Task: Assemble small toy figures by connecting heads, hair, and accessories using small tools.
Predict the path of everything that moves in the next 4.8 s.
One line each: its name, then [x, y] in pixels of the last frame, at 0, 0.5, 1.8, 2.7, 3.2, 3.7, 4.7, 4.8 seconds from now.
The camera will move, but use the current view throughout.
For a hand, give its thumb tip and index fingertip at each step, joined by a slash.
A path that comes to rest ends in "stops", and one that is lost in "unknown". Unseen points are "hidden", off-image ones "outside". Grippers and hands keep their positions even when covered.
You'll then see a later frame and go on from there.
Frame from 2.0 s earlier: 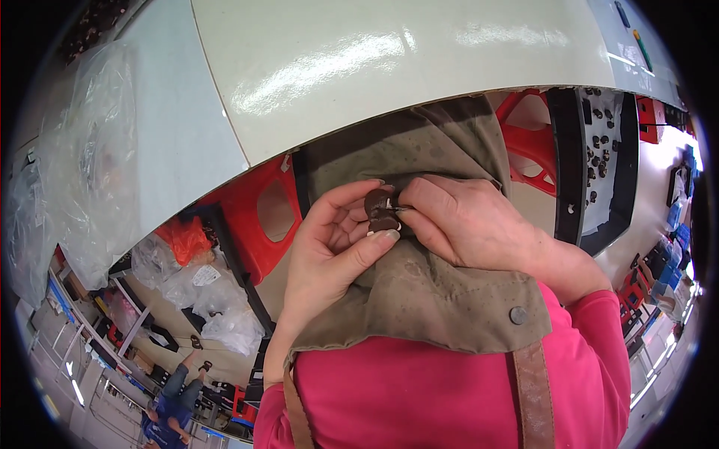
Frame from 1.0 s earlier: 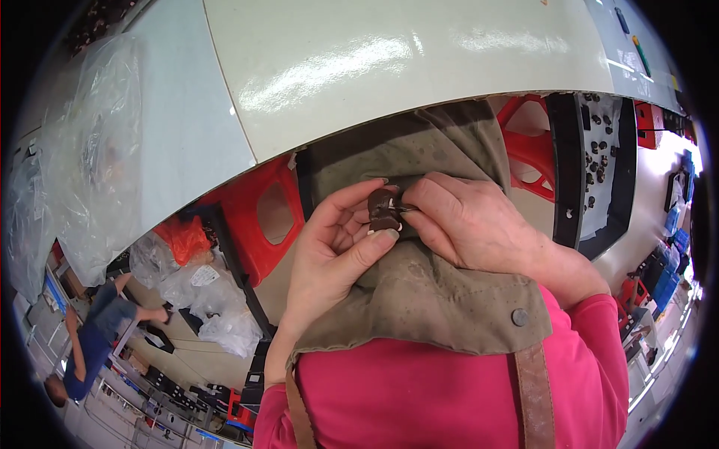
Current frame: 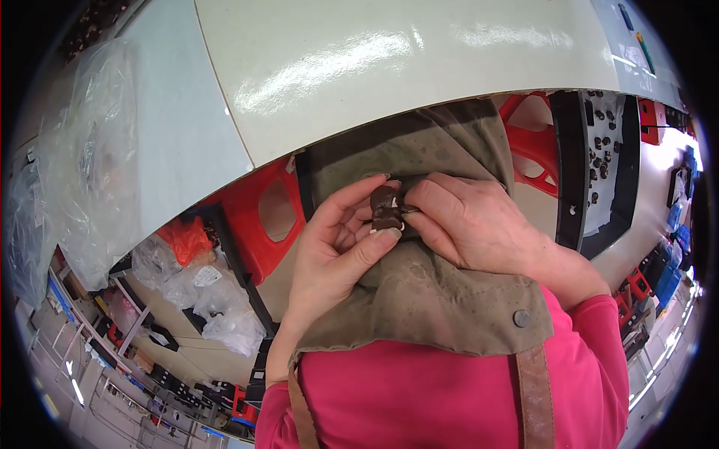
small brown-haired toy figure: [386, 209] [369, 213] [414, 206] [403, 210] [394, 219] stops
black utility knife: [409, 210] hidden [476, 185] [431, 205] [419, 215] stops
left hand: [394, 235]/[379, 174] [379, 243]/[362, 180] [408, 231]/[404, 174] [392, 221]/[402, 181] [383, 230]/[395, 187] [386, 231]/[393, 185] [391, 233]/[396, 188] [393, 232]/[395, 188]

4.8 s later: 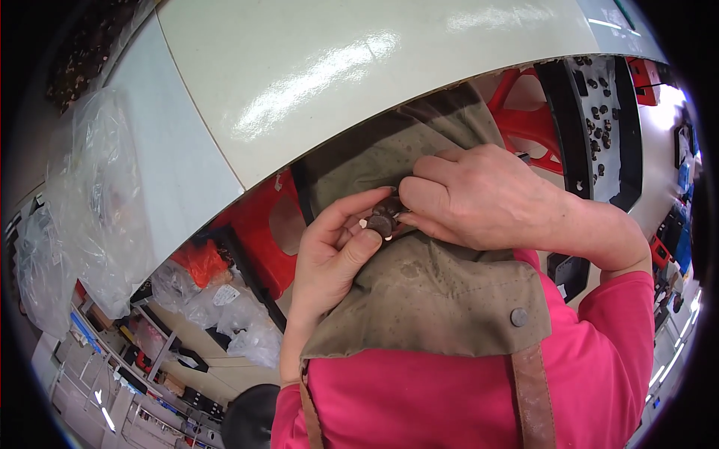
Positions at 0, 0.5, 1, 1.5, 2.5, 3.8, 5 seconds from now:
small brown-haired toy figure: [383, 219] [384, 219] [384, 218] [384, 221] [407, 210] [388, 200] [368, 204]
black utility knife: [404, 211] [405, 210] [407, 210] [407, 214] hidden [417, 194] [399, 203]
left hand: [378, 231]/[378, 188] [377, 232]/[380, 189] [379, 231]/[381, 188] [381, 236]/[379, 189] [419, 250]/[402, 173] [396, 228]/[374, 168] [377, 235]/[357, 176]
right hand: [417, 216]/[433, 196] [415, 215]/[434, 195] [416, 215]/[431, 194] [416, 217]/[431, 196] [431, 189]/[423, 172] [417, 204]/[418, 186] [399, 213]/[398, 196]

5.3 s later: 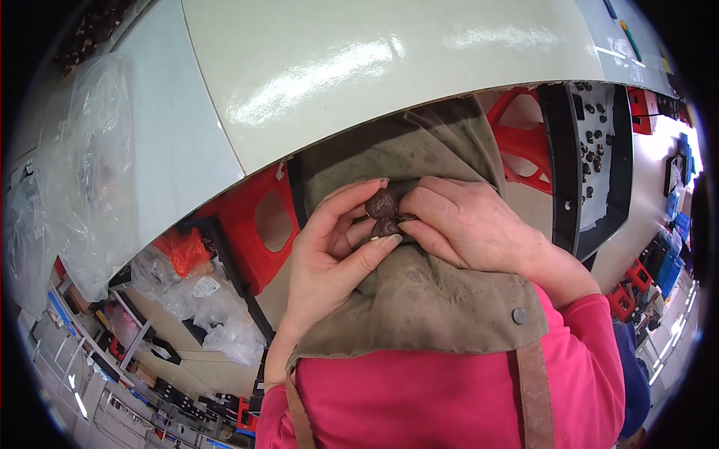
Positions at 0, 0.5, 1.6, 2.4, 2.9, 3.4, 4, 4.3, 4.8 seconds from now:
small brown-haired toy figure: [383, 213] [386, 233] [388, 209] [396, 207] [407, 211] [403, 215] [408, 217] stops
black utility knife: [407, 218] [574, 49] [600, 45] stops
red-handled paintbrush: hidden hidden hidden [552, 150] [542, 189] [532, 185] [536, 196] [532, 199] [549, 186]
left hand: [391, 246]/[377, 185] [390, 244]/[395, 219] [393, 227]/[392, 187] [407, 236]/[394, 174] [416, 240]/[405, 177] [412, 241]/[402, 182] [416, 242]/[408, 184] unknown
right hand: [410, 229]/[413, 212] [565, 49]/[567, 41] unknown

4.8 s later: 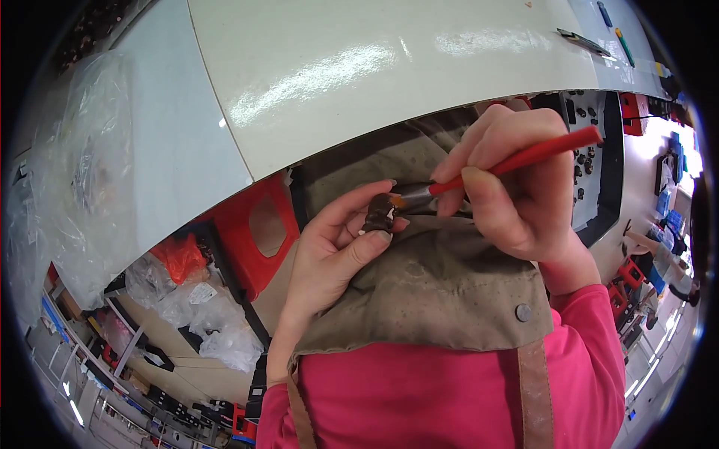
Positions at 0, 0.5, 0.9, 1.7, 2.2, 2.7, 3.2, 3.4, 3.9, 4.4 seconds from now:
small brown-haired toy figure: [380, 213] [380, 210] [369, 208] [374, 202] [368, 195] [361, 191] [353, 194] [358, 196] [414, 190] [485, 168]
red-handled paintbrush: [498, 168] [484, 177] [472, 171] [500, 143] [523, 126] [504, 131] [501, 138] [505, 123] [456, 170] [525, 150]
left hand: [386, 235]/[383, 181] [384, 231]/[381, 178] [376, 228]/[372, 175] [380, 224]/[375, 169] [376, 224]/[362, 161] [365, 215]/[356, 155] [349, 207]/[346, 160] [335, 196]/[350, 158] [394, 181]/[398, 136] [417, 176]/[416, 140]
right hand: [464, 180]/[481, 150] [448, 190]/[464, 163] [448, 178]/[460, 154] [492, 139]/[496, 124] [518, 123]/[521, 104] [500, 130]/[504, 107] [501, 126]/[494, 112] [496, 125]/[472, 118] [423, 225]/[418, 151] [491, 194]/[495, 137]

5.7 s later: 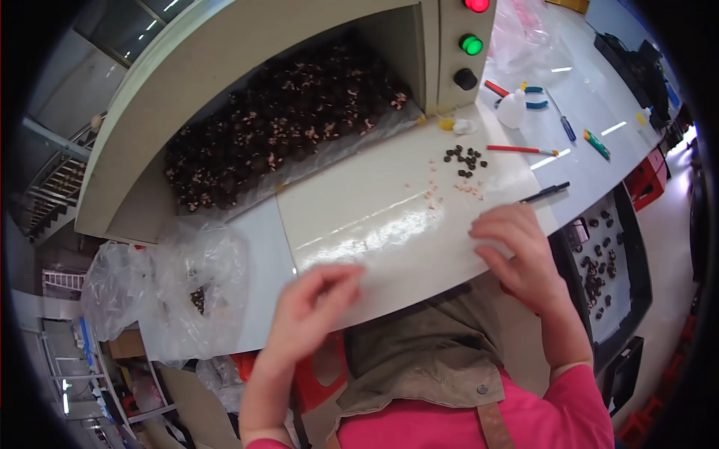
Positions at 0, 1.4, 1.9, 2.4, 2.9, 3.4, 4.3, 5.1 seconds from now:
red-handled paintbrush: [521, 149] [487, 116] [493, 116] stops
small brown-haired toy figure: hidden hidden [364, 232] [379, 319] [382, 344] stops
left hand: [349, 284]/[356, 269] [286, 104]/[280, 88] [356, 234]/[354, 202] [359, 318]/[372, 296] [366, 343]/[377, 324] [366, 341]/[378, 323] [365, 341]/[377, 328] [370, 346]/[377, 325]
right hand: [486, 245]/[483, 232] [503, 138]/[490, 126] [439, 294]/[439, 264] [389, 337]/[395, 315] [395, 359]/[395, 342] [400, 356]/[397, 345] unknown

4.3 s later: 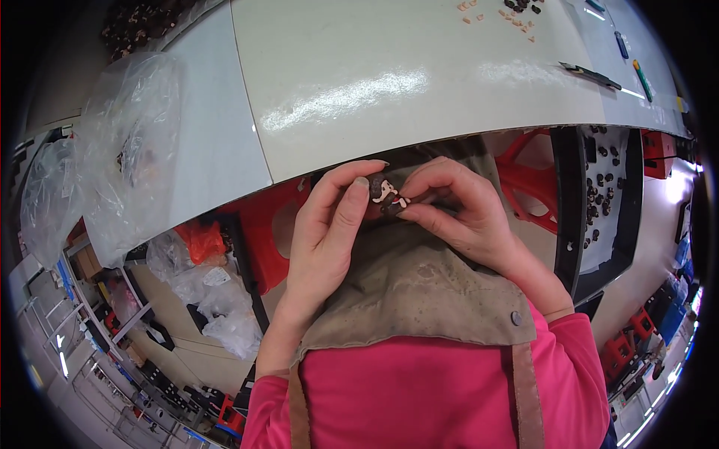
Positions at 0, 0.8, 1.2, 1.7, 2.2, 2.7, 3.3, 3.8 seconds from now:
small brown-haired toy figure: [385, 194] [388, 193] [388, 216] [382, 213] [383, 215] [409, 191] [376, 200] [366, 208]
left hand: [359, 185]/[377, 166] [367, 194]/[378, 160] [372, 194]/[385, 184] [370, 209]/[384, 174] [374, 210]/[384, 180] [393, 202]/[401, 173] [355, 215]/[365, 176] [341, 207]/[358, 177]

